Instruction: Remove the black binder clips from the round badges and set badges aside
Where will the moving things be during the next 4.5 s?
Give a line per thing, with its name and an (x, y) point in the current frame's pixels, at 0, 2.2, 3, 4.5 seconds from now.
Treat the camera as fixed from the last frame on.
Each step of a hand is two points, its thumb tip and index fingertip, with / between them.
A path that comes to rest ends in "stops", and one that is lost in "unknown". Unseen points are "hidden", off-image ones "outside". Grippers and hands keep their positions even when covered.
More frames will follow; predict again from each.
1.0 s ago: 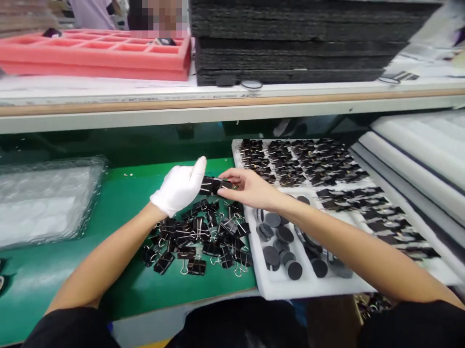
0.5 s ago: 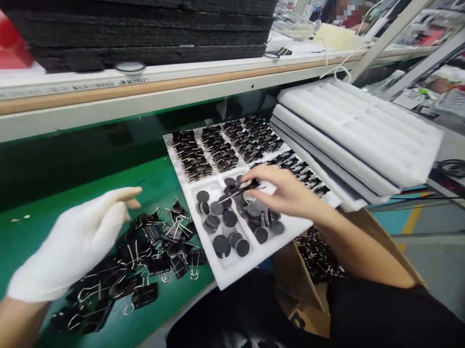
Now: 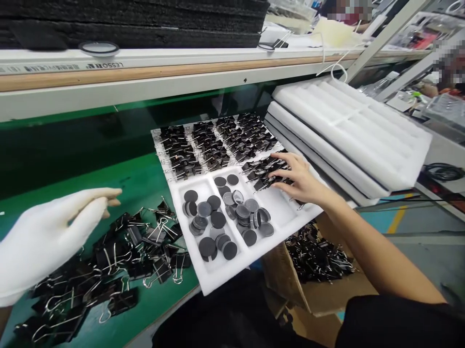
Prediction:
handful of dark grey discs: hidden hidden (215, 226) (203, 226)
right hand: (289, 182)/(286, 180) (291, 190)/(286, 190) (247, 226)/(243, 203) (223, 226)/(219, 215)

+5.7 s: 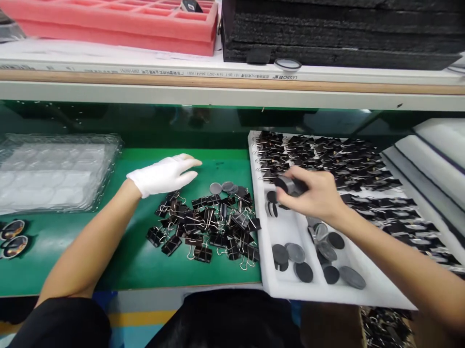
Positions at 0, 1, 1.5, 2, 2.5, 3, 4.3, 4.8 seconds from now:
black binder clip: hidden hidden hidden (236, 181) (224, 177) (199, 175) (188, 174) (187, 176)
handful of dark grey discs: (288, 185) (231, 187) stops
thin grey disc: hidden hidden hidden hidden hidden (312, 216) (299, 47) (270, 65)
left hand: (216, 175)/(221, 166) (243, 200)/(243, 191) (250, 201)/(245, 198) (257, 187)/(249, 189) (241, 179)/(234, 181) (214, 177)/(213, 181) (208, 171)/(217, 167) (207, 172)/(217, 168)
right hand: (294, 189)/(301, 188) (249, 181)/(242, 184) (256, 172)/(246, 179) (330, 166)/(304, 166) (327, 233)/(328, 215) (333, 226)/(338, 221) (347, 46)/(331, 49) (317, 74)/(295, 71)

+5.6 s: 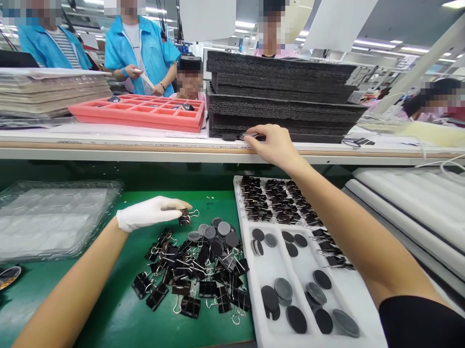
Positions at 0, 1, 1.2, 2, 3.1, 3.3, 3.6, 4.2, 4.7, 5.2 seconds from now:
black binder clip: (185, 217) (183, 212) (184, 201) (193, 200) (187, 207) (187, 213) (195, 217) (205, 216) (217, 222) (217, 226)
small stack of dark grey discs: (318, 298) (318, 298) (318, 298) (315, 299) (274, 305) (276, 310) (242, 253) (215, 233) hidden hidden
left hand: (204, 212)/(212, 210) (203, 208)/(208, 209) (203, 202)/(200, 202) (211, 207)/(206, 202) (211, 211)/(208, 208) (211, 212)/(208, 211) (213, 211)/(213, 211) (216, 210)/(217, 210) (179, 208)/(180, 209) outside/(0, 279)
right hand: (265, 137)/(263, 136) (263, 142)/(266, 134) (284, 150)/(283, 144) (328, 296)/(324, 285) (284, 301)/(286, 298) (288, 300)/(292, 299) (255, 242)/(254, 243) (226, 229)/(224, 224) (221, 208)/(229, 211) (225, 208)/(233, 215)

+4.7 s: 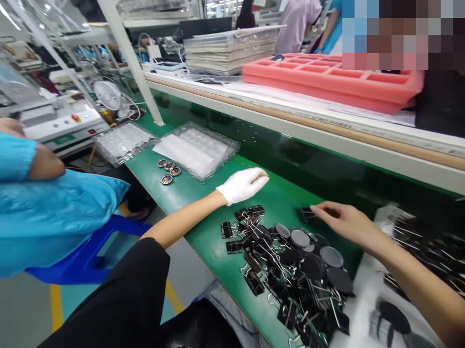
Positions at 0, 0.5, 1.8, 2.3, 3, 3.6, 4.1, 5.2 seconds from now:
black binder clip: (307, 214) (302, 216) (307, 209) (307, 209) (307, 209) (307, 209) (307, 209) (311, 205)
bunch of round metal badges: (169, 170) (167, 171) (239, 178) (235, 176) stops
round gold and black badge: hidden hidden (246, 184) (243, 186) (280, 188) (279, 187) (281, 190) (286, 191)
grey round disc: hidden hidden (302, 224) (302, 224) (288, 222) (280, 221) (292, 184) (287, 190)
left hand: (284, 178)/(283, 179) (182, 160)/(189, 161) (264, 188)/(264, 181) (260, 201)/(266, 188) (299, 204)/(300, 193) (300, 200)/(300, 189) (299, 202)/(300, 191) (310, 203)/(311, 185)

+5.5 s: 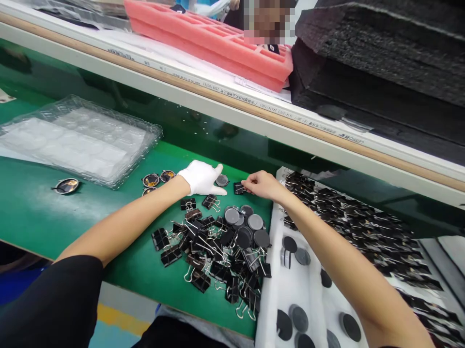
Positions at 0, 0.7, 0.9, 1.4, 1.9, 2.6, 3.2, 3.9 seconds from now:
black binder clip: (239, 188) (239, 186) (240, 185) (241, 185) (222, 171) hidden hidden (224, 183)
round gold and black badge: (221, 181) (223, 183) (224, 183) (232, 184) (222, 178) (209, 169) (217, 183) (228, 186)
grey round disc: (222, 180) (223, 183) (224, 183) (231, 183) (222, 177) (209, 168) (217, 183) (228, 185)
black binder clip: (209, 202) (209, 202) (209, 202) (209, 202) (207, 199) (229, 185) (230, 187) (235, 188)
left hand: (246, 192)/(240, 168) (243, 192)/(241, 181) (244, 193)/(242, 182) (252, 193)/(248, 183) (246, 179)/(237, 166) (232, 178)/(230, 166) (233, 193)/(231, 181) (242, 196)/(238, 182)
right hand: (261, 182)/(266, 191) (260, 158)/(259, 161) (263, 159)/(261, 161) (264, 159)/(263, 163) (230, 195)/(243, 200) (252, 183)/(256, 193) (248, 156)/(248, 160) (258, 159)/(255, 162)

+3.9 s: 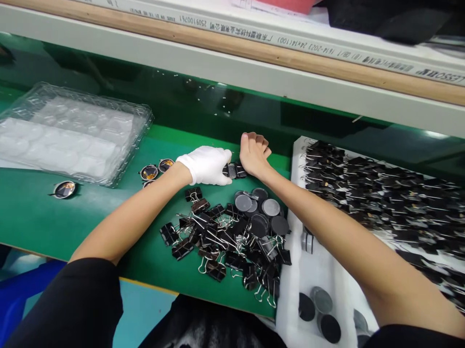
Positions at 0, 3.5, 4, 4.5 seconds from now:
black binder clip: (226, 170) (433, 271) hidden hidden
round gold and black badge: (232, 171) (445, 277) hidden hidden
grey round disc: (232, 170) (445, 277) hidden hidden
black binder clip: (240, 171) (446, 280) hidden hidden
right hand: (264, 135)/(260, 138) (460, 305)/(445, 275) (359, 256)/(361, 232) (380, 267)/(362, 247)

